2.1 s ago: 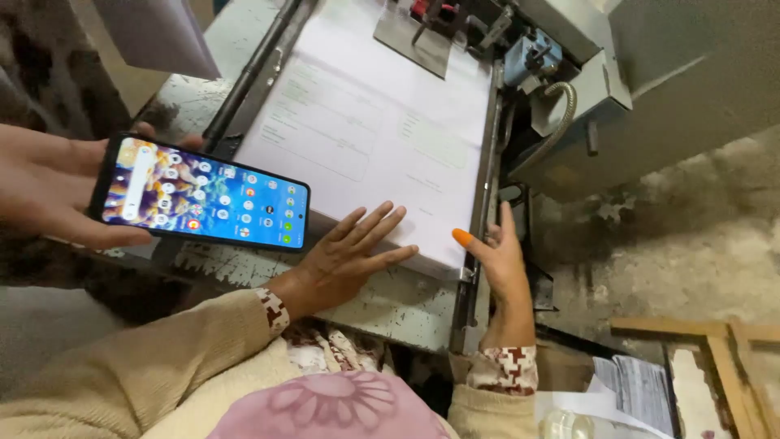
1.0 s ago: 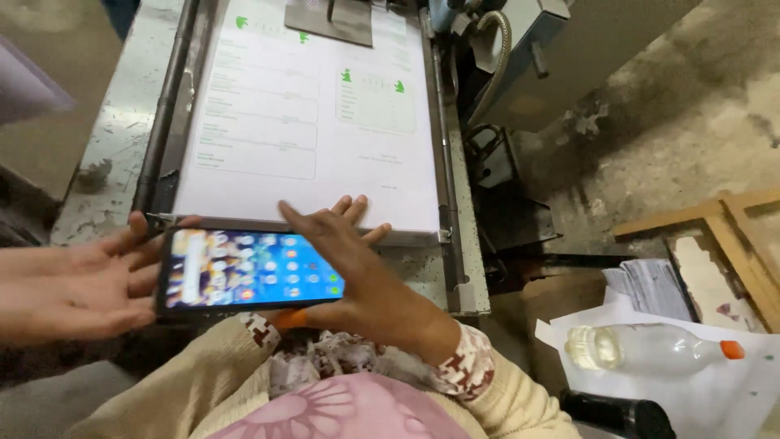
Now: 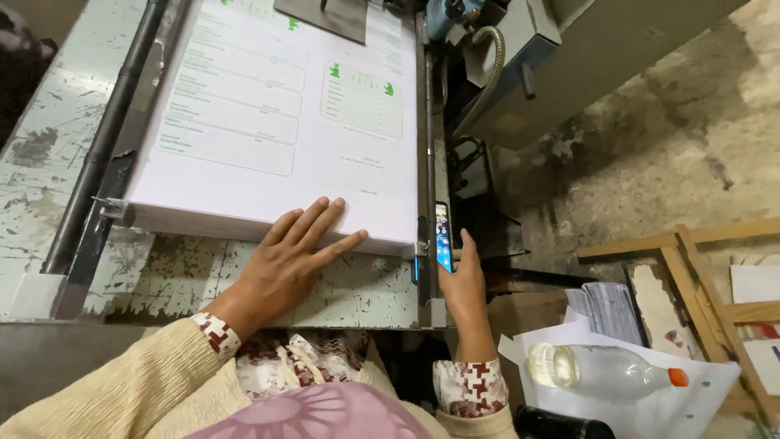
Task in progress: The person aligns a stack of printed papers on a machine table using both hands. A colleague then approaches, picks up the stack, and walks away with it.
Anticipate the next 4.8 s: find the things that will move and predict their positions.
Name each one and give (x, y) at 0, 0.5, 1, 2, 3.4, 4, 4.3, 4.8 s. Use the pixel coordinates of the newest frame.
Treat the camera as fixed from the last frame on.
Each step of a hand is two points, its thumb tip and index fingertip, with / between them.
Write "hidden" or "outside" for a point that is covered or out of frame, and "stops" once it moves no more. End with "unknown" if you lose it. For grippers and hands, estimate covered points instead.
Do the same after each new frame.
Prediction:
black smartphone: (439, 241) (428, 257) stops
right hand: (431, 259)/(465, 233) (429, 230)/(451, 173) (382, 233)/(433, 150) (384, 231)/(430, 155) (377, 221)/(436, 157) (389, 228)/(439, 159) (388, 226)/(436, 157) (383, 218)/(436, 157)

